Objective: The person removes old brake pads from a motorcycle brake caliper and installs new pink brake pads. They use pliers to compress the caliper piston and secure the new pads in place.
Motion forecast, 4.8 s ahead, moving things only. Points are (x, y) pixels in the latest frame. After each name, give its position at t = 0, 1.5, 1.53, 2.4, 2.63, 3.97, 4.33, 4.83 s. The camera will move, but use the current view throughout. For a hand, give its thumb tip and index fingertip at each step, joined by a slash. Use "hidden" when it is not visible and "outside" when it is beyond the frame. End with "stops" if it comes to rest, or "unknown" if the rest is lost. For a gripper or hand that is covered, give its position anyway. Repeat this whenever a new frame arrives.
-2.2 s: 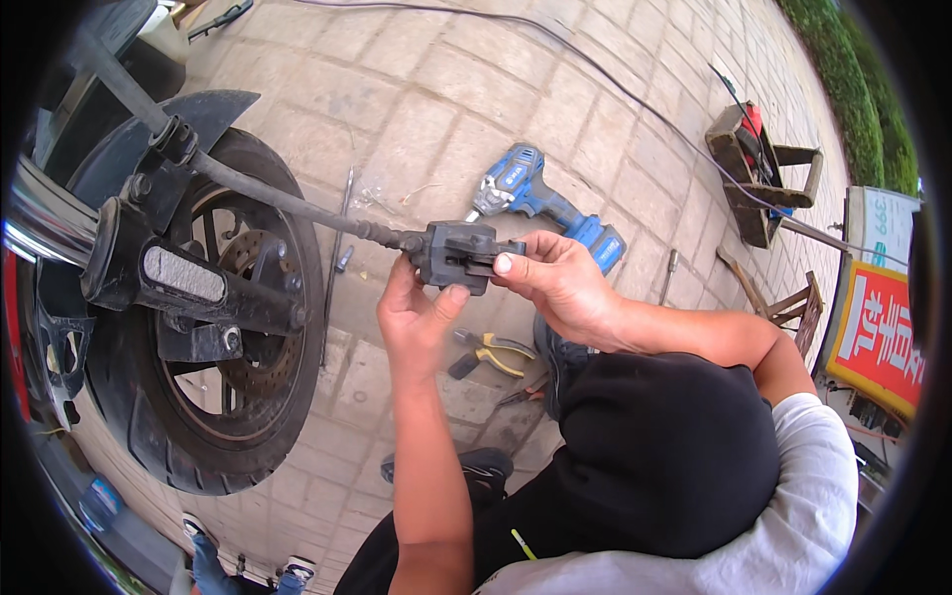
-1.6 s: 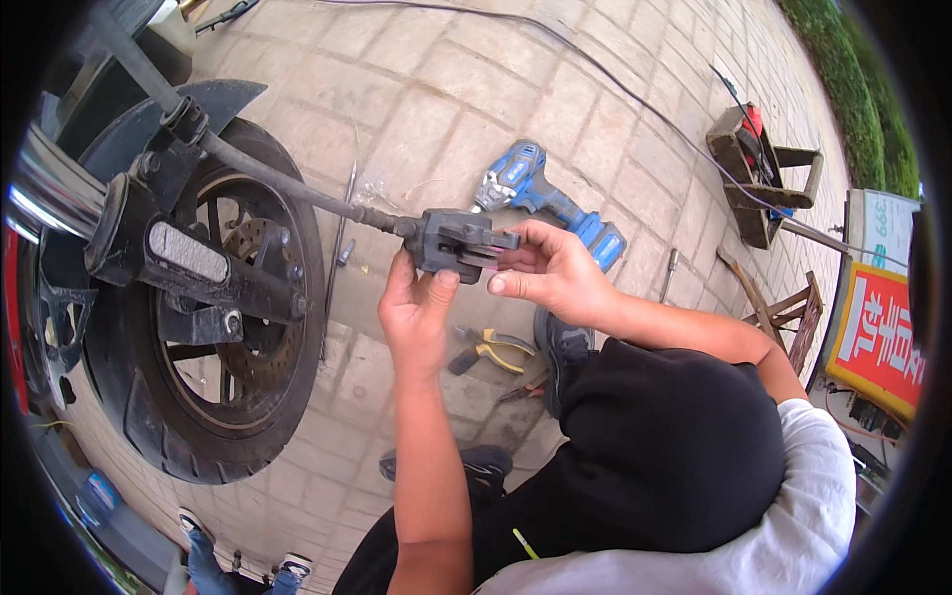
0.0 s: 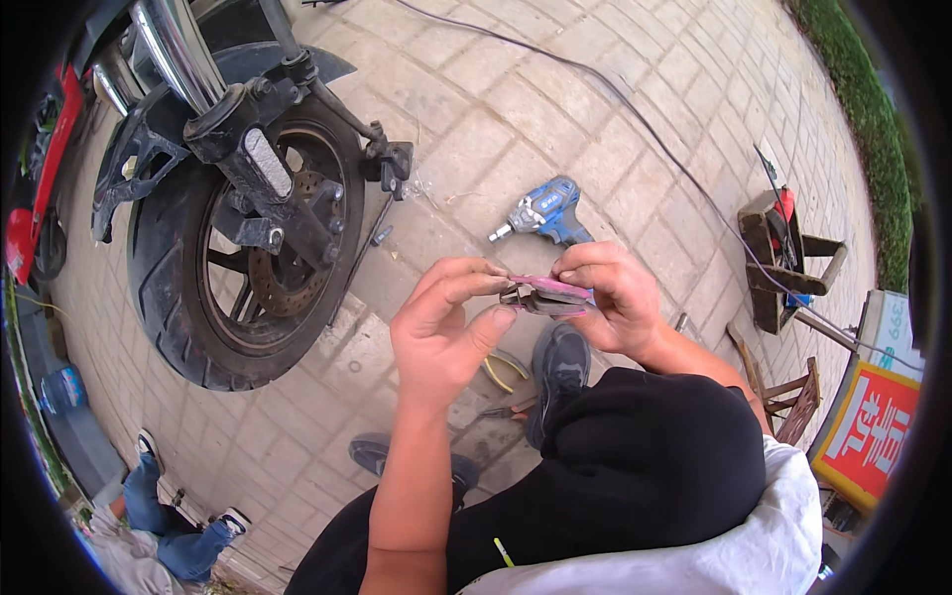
pink brake pad with metal spring clip: (549, 287) (556, 284) (559, 276) (509, 269) (505, 280) (505, 269) (486, 270) (413, 269)
pink brake pad: (552, 306) hidden hidden hidden hidden hidden hidden (555, 250)
left hand: (509, 315)/(499, 285) (499, 296)/(489, 279) (503, 294)/(495, 279) (469, 271)/(475, 263) (464, 273)/(471, 268) (467, 278)/(473, 257) (451, 273)/(459, 268) (385, 273)/(389, 272)
right hand: (552, 309)/(564, 276) (537, 311)/(540, 266) (537, 306)/(539, 264) (503, 291)/(495, 270) (502, 298)/(495, 281) (498, 290)/(492, 268) (515, 269)/(512, 252) (431, 528)/(420, 484)

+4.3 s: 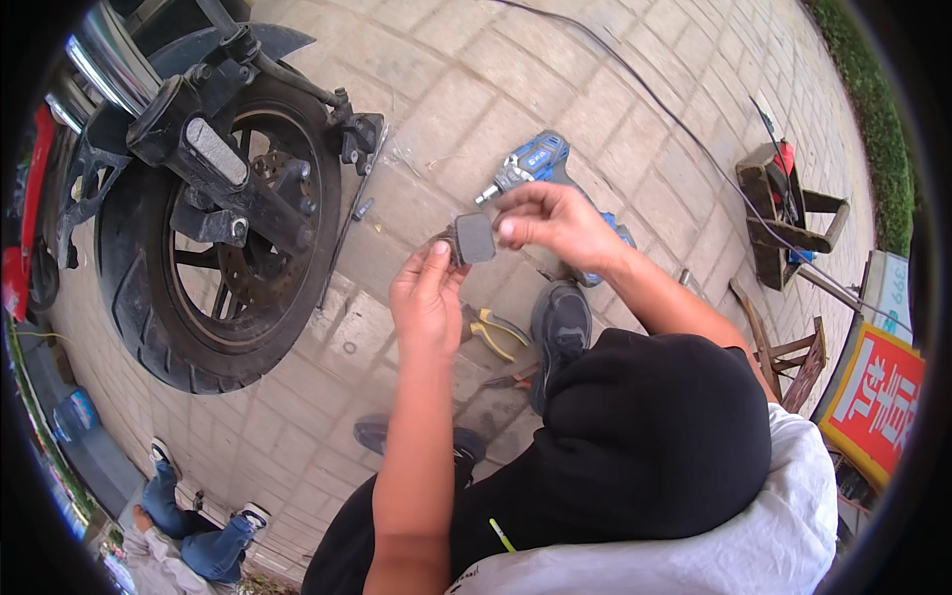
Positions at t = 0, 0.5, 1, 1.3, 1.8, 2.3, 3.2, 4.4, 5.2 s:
pink brake pad with metal spring clip: (473, 238) (398, 243) (422, 233) (420, 234) (448, 219) (454, 213) (467, 220) (470, 238) (457, 245)
pink brake pad: hidden (543, 213) (521, 219) (516, 222) (463, 241) (468, 232) (482, 242) (501, 236) (486, 242)
left hand: (436, 244)/(444, 238) (369, 250)/(374, 249) (394, 244)/(396, 242) (394, 248)/(399, 242) (423, 243)/(427, 233) (426, 245)/(436, 235) (437, 253)/(436, 230) (439, 247)/(451, 216) (461, 267)/(452, 215)
right hand: (504, 234)/(500, 217) (426, 534)/(407, 491) (509, 233)/(528, 208) (512, 240)/(530, 210) (477, 240)/(463, 214) (479, 237)/(469, 208) (486, 258)/(481, 199) (506, 230)/(495, 228) (497, 235)/(484, 248)

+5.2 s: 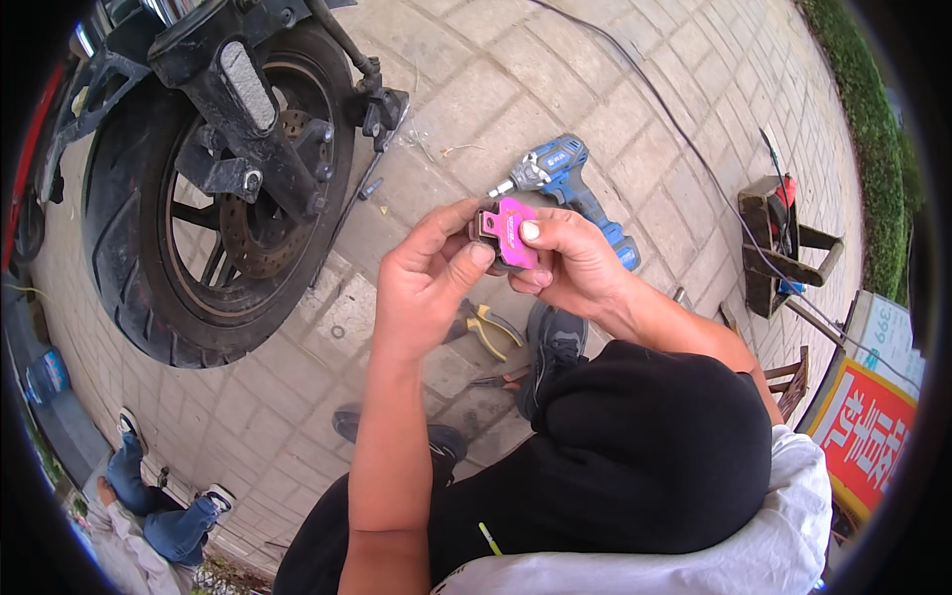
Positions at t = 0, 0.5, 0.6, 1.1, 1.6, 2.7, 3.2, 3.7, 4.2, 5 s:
pink brake pad with metal spring clip: (483, 231) hidden hidden hidden hidden (514, 249) (543, 242) (523, 213) (515, 194) (519, 192)
pink brake pad: (513, 232) (514, 244) (512, 244) (508, 245) (515, 242) (541, 248) (570, 240) (549, 216) stops
left hand: (486, 254)/(480, 200) (492, 263)/(486, 215) (488, 260)/(484, 214) (483, 263)/(486, 223) (489, 262)/(479, 208) (514, 272)/(509, 218) (519, 258)/(520, 226) (509, 257)/(513, 239) (499, 251)/(498, 227) (525, 247)/(502, 225)
right hand: (527, 226)/(510, 238) (527, 238)/(499, 245) (526, 239)/(499, 245) (519, 239)/(497, 245) (525, 233)/(508, 242) (557, 238)/(524, 244) (590, 234)/(537, 234) (565, 208)/(515, 202) (556, 206)/(526, 201) (561, 211)/(542, 203)

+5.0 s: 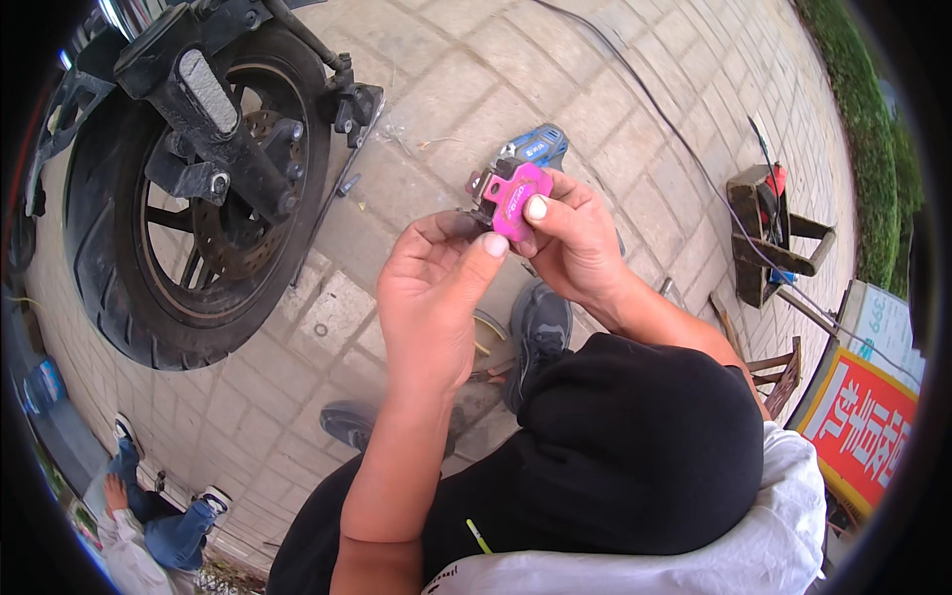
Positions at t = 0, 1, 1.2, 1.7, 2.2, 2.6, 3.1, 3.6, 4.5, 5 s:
pink brake pad with metal spring clip: (488, 183) (483, 183) (484, 187) (491, 210) (486, 206) (482, 203) (477, 211) (492, 219) hidden hidden
pink brake pad: (518, 201) (515, 196) (515, 200) (500, 238) (509, 221) (515, 207) (513, 215) (521, 235) (506, 246) (492, 231)
left hand: (494, 240)/(471, 218) (501, 239)/(471, 220) (496, 242)/(465, 229) (422, 231)/(455, 208) (430, 217)/(466, 204) (466, 239)/(486, 188) (472, 251)/(473, 193) (489, 283)/(468, 209) (465, 282)/(454, 223) (453, 255)/(442, 200)
right hand: (532, 201)/(513, 194) (529, 202)/(510, 189) (533, 207)/(512, 187) (510, 250)/(499, 207) (525, 221)/(503, 196) (536, 201)/(498, 201) (531, 214)/(499, 208) (539, 236)/(514, 223) (525, 241)/(499, 239) (508, 228)/(491, 228)

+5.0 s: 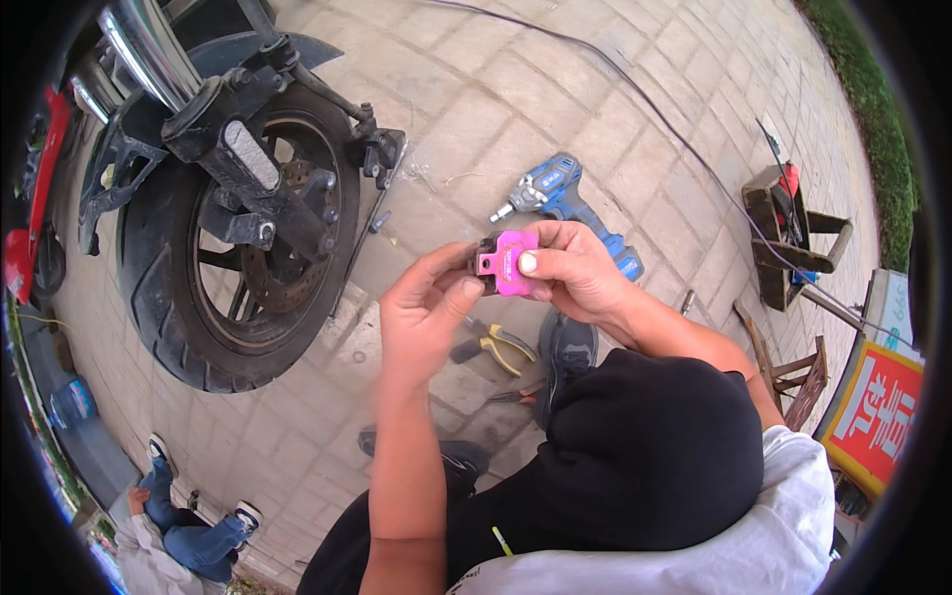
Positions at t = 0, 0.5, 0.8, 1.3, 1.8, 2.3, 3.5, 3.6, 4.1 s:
black brake caliper: (382, 152) (382, 152) (410, 157) (480, 220) (449, 276) (472, 252) (483, 207) (477, 203) (580, 153)
pink brake pad with metal spring clip: hidden hidden hidden (555, 264) (542, 285) hidden hidden hidden (627, 229)
pink brake pad: (512, 262) (527, 244) (550, 248) (579, 267) (566, 285) (556, 275) (561, 231) (559, 233) (626, 243)
left hand: (478, 285)/(466, 236) (355, 183)/(353, 176) (365, 164)/(374, 163) (418, 229)/(459, 170) (423, 277)/(444, 199) (428, 208)/(448, 200) (423, 188)/(435, 172) (454, 191)/(433, 178) (485, 189)/(488, 129)
right hand: (525, 258)/(511, 259) (531, 244)/(525, 238) (553, 248)/(550, 242) (592, 262)/(569, 262) (580, 276)/(548, 276) (562, 276)/(551, 256) (572, 226)/(554, 229) (568, 233)/(557, 230) (626, 251)/(644, 221)

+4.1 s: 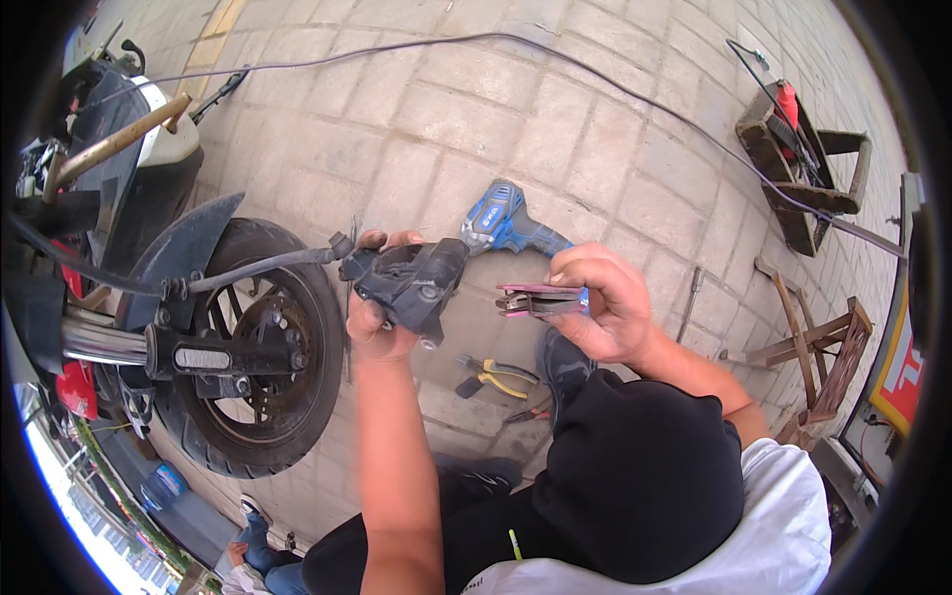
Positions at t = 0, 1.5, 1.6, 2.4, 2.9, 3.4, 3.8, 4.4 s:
black brake caliper: (412, 283) (383, 300) (382, 299) (286, 323) stops
pink brake pad with metal spring clip: (541, 292) (487, 313) (484, 318) (462, 403) (431, 341) (443, 360) (451, 385) (454, 401)
pink brake pad: (541, 309) (493, 294) (491, 300) (456, 386) (440, 362) (451, 378) (456, 398) (458, 414)
left hand: (374, 311)/(378, 227) (415, 275)/(395, 241) (410, 276)/(388, 243) (437, 405)/(428, 389) (422, 370)/(407, 342) (426, 388)/(395, 359) (411, 405)/(409, 392) unknown
right hand: (549, 312)/(557, 280) (499, 280)/(494, 284) (499, 292)/(492, 296) (457, 367)/(455, 380) (459, 381)/(443, 326) (468, 387)/(458, 353) (468, 400)/(465, 368) (470, 410)/(451, 398)

